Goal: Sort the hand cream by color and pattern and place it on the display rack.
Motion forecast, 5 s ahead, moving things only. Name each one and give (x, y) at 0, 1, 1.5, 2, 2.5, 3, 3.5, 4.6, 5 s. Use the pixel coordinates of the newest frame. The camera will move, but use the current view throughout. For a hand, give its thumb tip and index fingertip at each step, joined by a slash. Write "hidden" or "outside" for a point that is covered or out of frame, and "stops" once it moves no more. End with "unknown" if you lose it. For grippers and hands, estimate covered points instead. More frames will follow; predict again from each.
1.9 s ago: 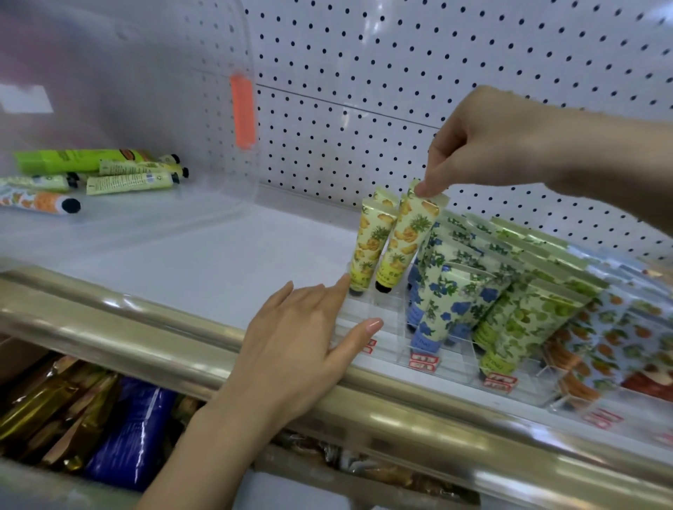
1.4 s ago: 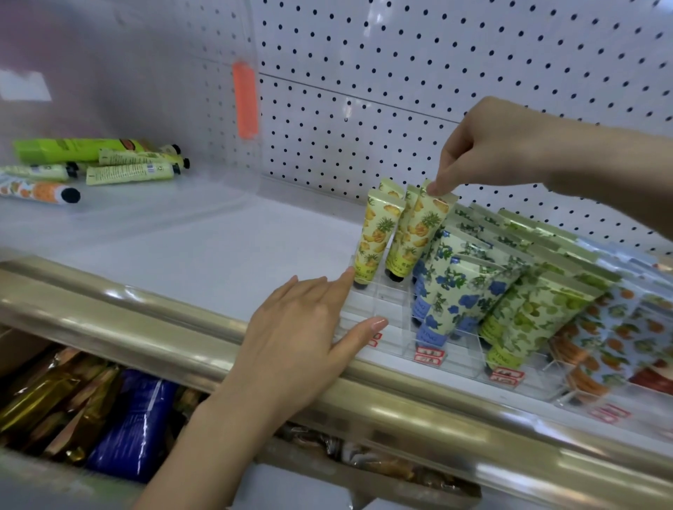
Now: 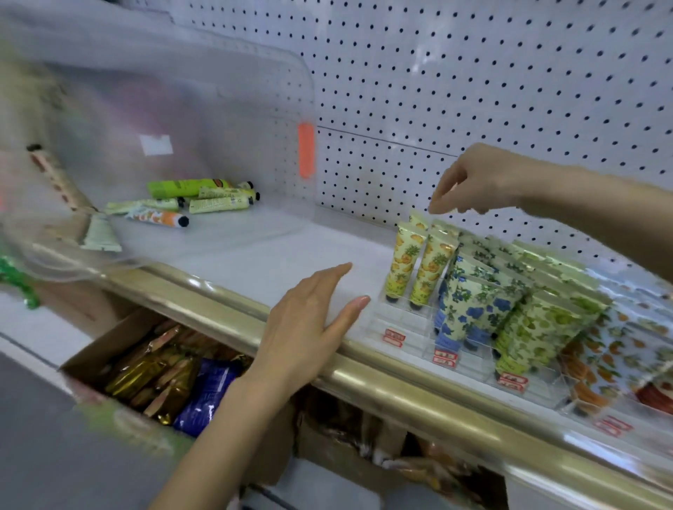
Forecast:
light blue orange-print hand cream tube: (157, 217) (156, 190) (25, 209) outside outside outside outside (19, 255) (13, 242)
pale green blueberry hand cream tube: (101, 232) (101, 232) (100, 232) (99, 231) (129, 233) (14, 261) outside (82, 237) (69, 234)
cream strawberry hand cream tube: (76, 227) (76, 227) (76, 227) (76, 227) (76, 227) (81, 230) (86, 233) (108, 250) (93, 241)
left hand: (366, 301)/(356, 260) (144, 219)/(137, 215) (61, 214)/(83, 197) outside outside outside outside (96, 263)/(84, 245) (72, 254)/(79, 239)
right hand: (427, 209)/(437, 212) (174, 200)/(181, 204) (88, 249)/(83, 249) (66, 228)/(109, 231) (126, 198)/(112, 208) (1, 211)/outside (46, 208)/(53, 236) (82, 218)/(82, 216) (216, 186)/(222, 182)

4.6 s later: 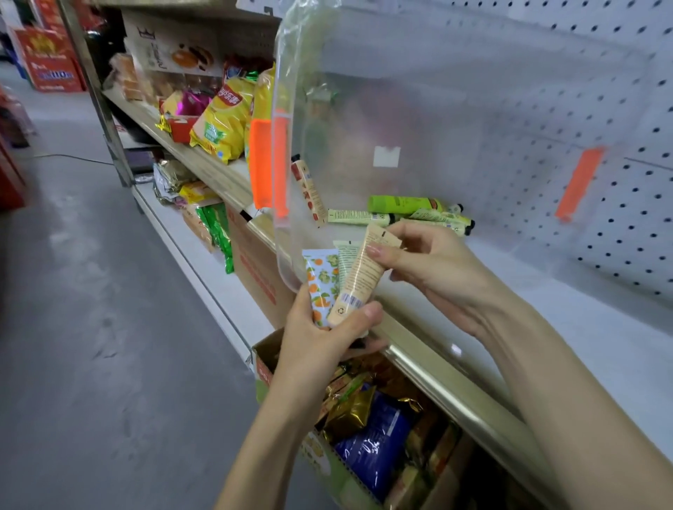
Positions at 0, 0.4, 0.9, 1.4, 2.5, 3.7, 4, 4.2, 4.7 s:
light blue orange-print hand cream tube: (323, 286) (320, 274) (322, 270) (332, 269) (339, 277) hidden hidden hidden hidden
pale green blueberry hand cream tube: (348, 263) (342, 255) (344, 251) (354, 249) (381, 298) hidden hidden hidden hidden
cream strawberry hand cream tube: (362, 278) (355, 265) (356, 261) (367, 259) (365, 274) (344, 291) (341, 293) (336, 294) (392, 332)
yellow pineapple hand cream tube: (440, 218) (440, 218) (440, 218) hidden (415, 249) (389, 272) (390, 275) (385, 279) (472, 345)
yellow pineapple hand cream tube: (442, 227) (442, 227) (435, 239) (431, 240) (425, 237) (368, 279) (365, 280) (360, 283) (432, 331)
left hand: (378, 307)/(357, 276) (366, 297)/(352, 268) (370, 286)/(353, 260) (378, 291)/(362, 258) (373, 285)/(370, 264) (386, 273)/(381, 255) (390, 276)/(378, 259) (392, 283)/(384, 264) (458, 355)/(446, 309)
right hand: (366, 250)/(365, 246) (449, 213)/(449, 208) (437, 211)/(438, 225) (429, 237)/(435, 231) (411, 252)/(432, 231) (413, 255)/(377, 256) (422, 264)/(392, 249) (421, 260)/(380, 254) (480, 311)/(469, 297)

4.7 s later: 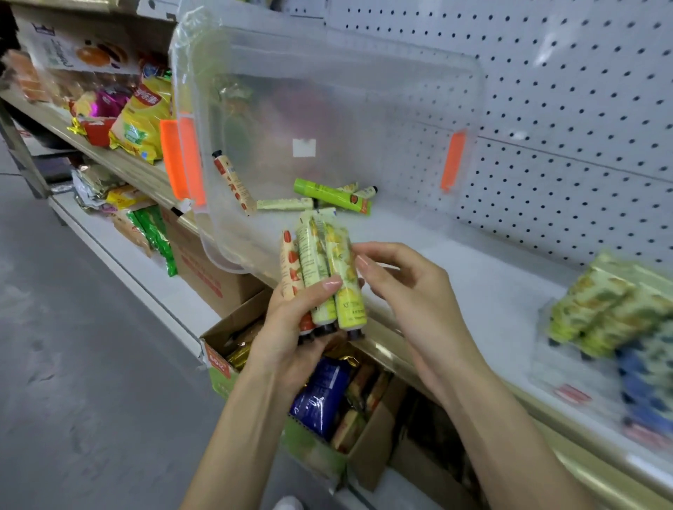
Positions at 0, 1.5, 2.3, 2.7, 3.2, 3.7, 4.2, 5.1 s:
pale green blueberry hand cream tube: hidden (508, 292) (517, 324) (573, 358) (622, 380) outside outside outside
cream strawberry hand cream tube: (293, 282) (468, 301) (478, 337) (522, 363) (547, 378) outside outside (589, 499)
yellow pineapple hand cream tube: (345, 279) (639, 325) (600, 327) (612, 323) stops
yellow pineapple hand cream tube: (317, 273) (494, 304) (505, 337) (554, 371) (582, 392) outside outside outside
left hand: (342, 291)/(337, 262) (524, 320)/(518, 284) (531, 362)/(542, 322) (605, 412)/(613, 364) (653, 443)/(653, 382) outside outside outside/(642, 484)
right hand: (355, 257)/(348, 248) (640, 275)/outside (606, 284)/(639, 296) (652, 244)/(658, 257) outside/(660, 344) outside unknown

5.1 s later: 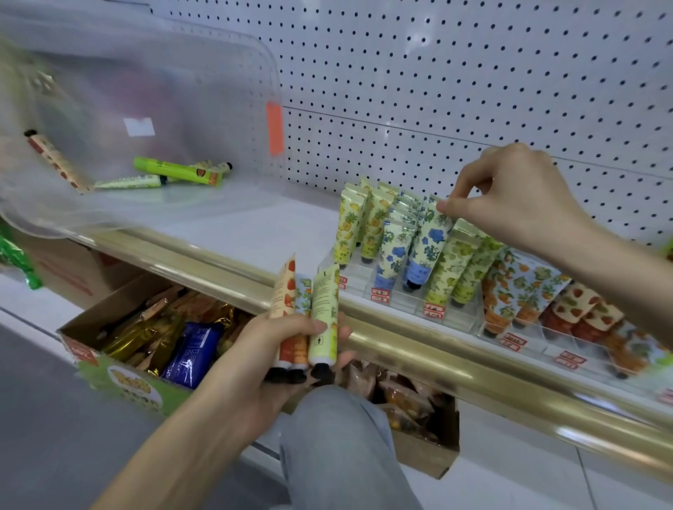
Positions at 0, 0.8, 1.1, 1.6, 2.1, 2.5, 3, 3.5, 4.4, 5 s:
light blue orange-print hand cream tube: (302, 321) (305, 318) (313, 310) (333, 296) (328, 299) (298, 277) (277, 262) (278, 251) (308, 242) (481, 231)
pale green blueberry hand cream tube: (427, 245) (417, 263) stops
cream strawberry hand cream tube: (282, 313) (285, 310) (292, 305) (305, 303) (300, 303) (272, 282) (244, 269) (244, 261) (271, 264) (410, 242)
yellow pineapple hand cream tube: (325, 318) (328, 312) (339, 306) (364, 302) (369, 293) (358, 261) (368, 204) (371, 224) (370, 235) (370, 235)
left hand: (328, 335)/(335, 306) (340, 337)/(336, 303) (341, 323)/(344, 296) (366, 337)/(379, 292) (360, 343)/(373, 295) (334, 309)/(325, 274) (278, 270)/(290, 258) (275, 269)/(284, 249) (298, 274)/(306, 251) (452, 287)/(456, 237)
right hand: (432, 197)/(450, 208) (420, 222)/(432, 231) (422, 225)/(427, 226) (385, 269)/(355, 249) (385, 250)/(384, 244) (378, 221)/(387, 225) (363, 158)/(382, 162) (364, 192)/(382, 192) (362, 179)/(381, 184) (522, 203)/(519, 206)

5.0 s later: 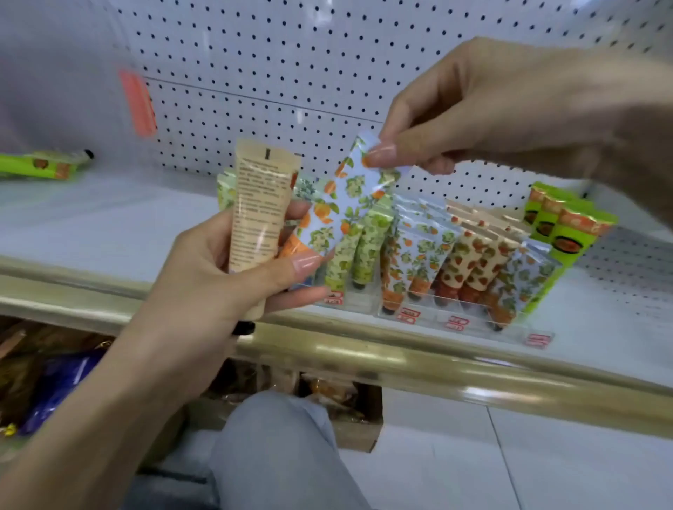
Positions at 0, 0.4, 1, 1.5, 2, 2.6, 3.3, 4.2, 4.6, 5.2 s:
light blue orange-print hand cream tube: (336, 208) (493, 247) (449, 260) (439, 274) (442, 275) (446, 277) (446, 277) (446, 277) (446, 277) hidden
cream strawberry hand cream tube: (258, 229) (333, 285) (352, 309) (357, 307) (383, 310) (427, 288) (527, 264) (478, 277) (501, 273) hidden
left hand: (310, 276)/(314, 217) (351, 269)/(362, 275) (366, 286)/(390, 291) (359, 294)/(389, 289) (404, 316)/(402, 278) (430, 315)/(425, 280) (415, 334)/(391, 311) (406, 341)/(379, 313) (396, 328)/(367, 306) outside
right hand: (372, 172)/(378, 177) (482, 188)/(511, 198) (452, 220)/(466, 229) (438, 234)/(455, 244) (445, 234)/(459, 247) (444, 233)/(460, 253) (543, 225)/(553, 242) (488, 250)/(504, 255) (505, 195)/(519, 199) (4, 135)/(20, 135)

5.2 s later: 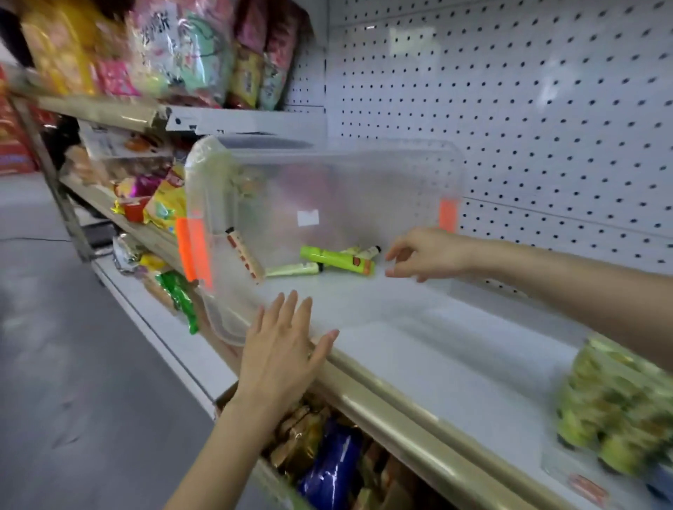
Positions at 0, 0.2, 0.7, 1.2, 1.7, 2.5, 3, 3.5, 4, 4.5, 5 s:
large lime green hand cream tube: (338, 260) (337, 259) (347, 265) (333, 302) (288, 338) (261, 331) (251, 351) (154, 382) (179, 388) (252, 431) (268, 429)
pale green fruit-print hand cream tube: (293, 270) (293, 270) (293, 270) (293, 270) (293, 270) (298, 310) (257, 373) (172, 392) (194, 392) (264, 444) (281, 457)
cream strawberry hand cream tube: (245, 254) (245, 254) (245, 254) (245, 254) (245, 254) (245, 254) (245, 254) (262, 271) (275, 283) (262, 399) (237, 456)
left hand: (335, 327)/(307, 296) (319, 308)/(299, 285) (317, 302)/(293, 279) (304, 305)/(311, 315) (266, 350)/(276, 350) (248, 325)/(269, 320) (246, 357)/(260, 346) (153, 383)/(179, 363) (191, 384)/(201, 372) (231, 427)/(270, 419) (261, 455)/(283, 423)
right hand: (385, 270)/(385, 264) (350, 263)/(352, 265) (341, 275)/(349, 270) (338, 300)/(319, 282) (305, 264)/(300, 261) (304, 325)/(306, 321) (300, 295)/(296, 298) (270, 269)/(277, 264) (289, 273)/(289, 277) (260, 355)/(269, 356) (221, 398)/(228, 398)

